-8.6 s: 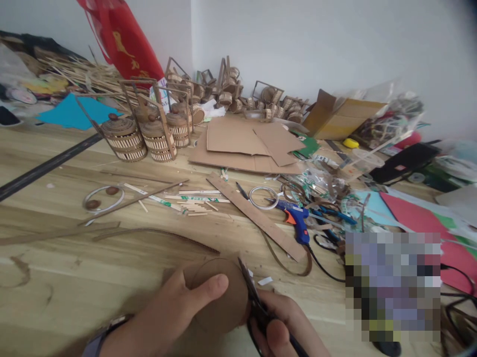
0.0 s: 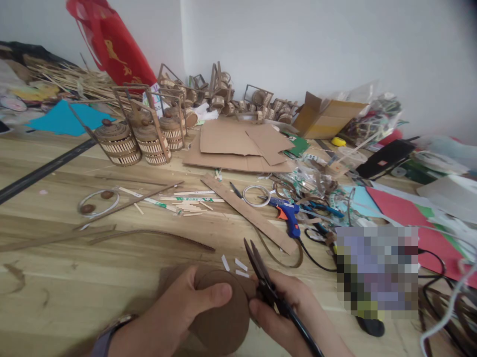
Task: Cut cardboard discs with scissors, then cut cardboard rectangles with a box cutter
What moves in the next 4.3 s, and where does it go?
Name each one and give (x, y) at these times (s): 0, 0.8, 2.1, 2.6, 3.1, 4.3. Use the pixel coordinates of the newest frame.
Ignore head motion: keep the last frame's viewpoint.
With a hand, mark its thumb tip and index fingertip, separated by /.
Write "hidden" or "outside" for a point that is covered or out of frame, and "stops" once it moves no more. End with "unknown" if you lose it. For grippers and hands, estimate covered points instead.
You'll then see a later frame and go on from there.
brown cardboard disc: (218, 310) (206, 280) (213, 297) (213, 299) stops
black scissors: (272, 293) (275, 291) hidden hidden (252, 307) (250, 306)
left hand: (235, 286)/(227, 280) (220, 257)/(218, 252) (223, 275)/(211, 273) (221, 272)/(213, 271) (221, 277)/(209, 274) (221, 277)/(212, 272)

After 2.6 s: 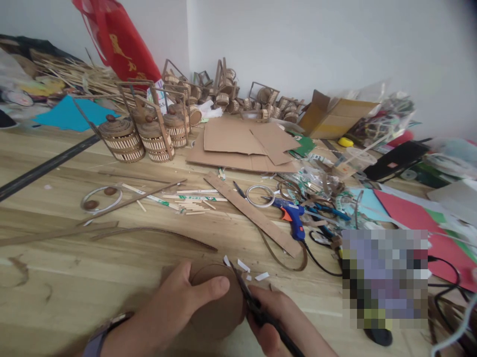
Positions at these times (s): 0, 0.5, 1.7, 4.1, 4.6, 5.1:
brown cardboard disc: (215, 300) (215, 302) (213, 303) (208, 310) (207, 312) (209, 315)
left hand: (224, 274)/(215, 271) (223, 278)/(211, 274) (224, 279)/(214, 273) (214, 299)/(215, 281) (216, 302)/(211, 283) (222, 312)/(216, 288)

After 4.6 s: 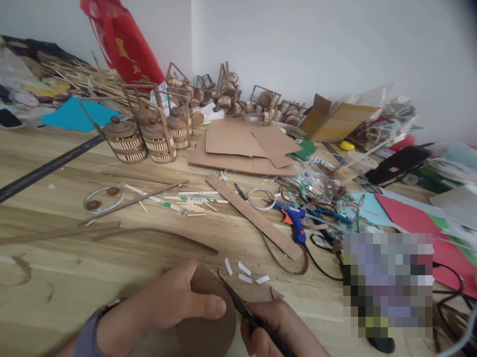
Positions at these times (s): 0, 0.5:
left hand: (217, 304)/(212, 286) (223, 314)/(217, 290)

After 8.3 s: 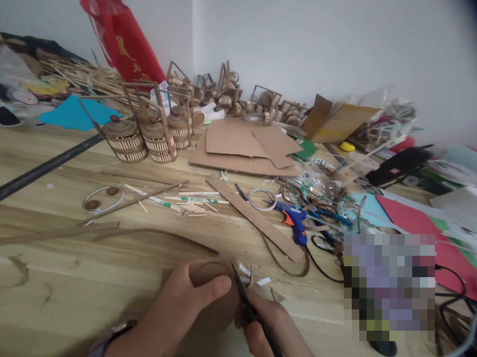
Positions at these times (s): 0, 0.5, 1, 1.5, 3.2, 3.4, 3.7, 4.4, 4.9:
left hand: (231, 280)/(231, 270) (230, 281)/(225, 269) (229, 282)/(223, 269) (231, 284)/(229, 272) (232, 289)/(232, 277) (231, 291)/(230, 277) (233, 292)/(235, 280) (234, 287)/(231, 272) (231, 283)/(226, 269)
right hand: (250, 328)/(240, 330) (251, 334)/(234, 328) (246, 330)/(242, 337) (247, 325)/(244, 339) (250, 332)/(251, 343) unknown

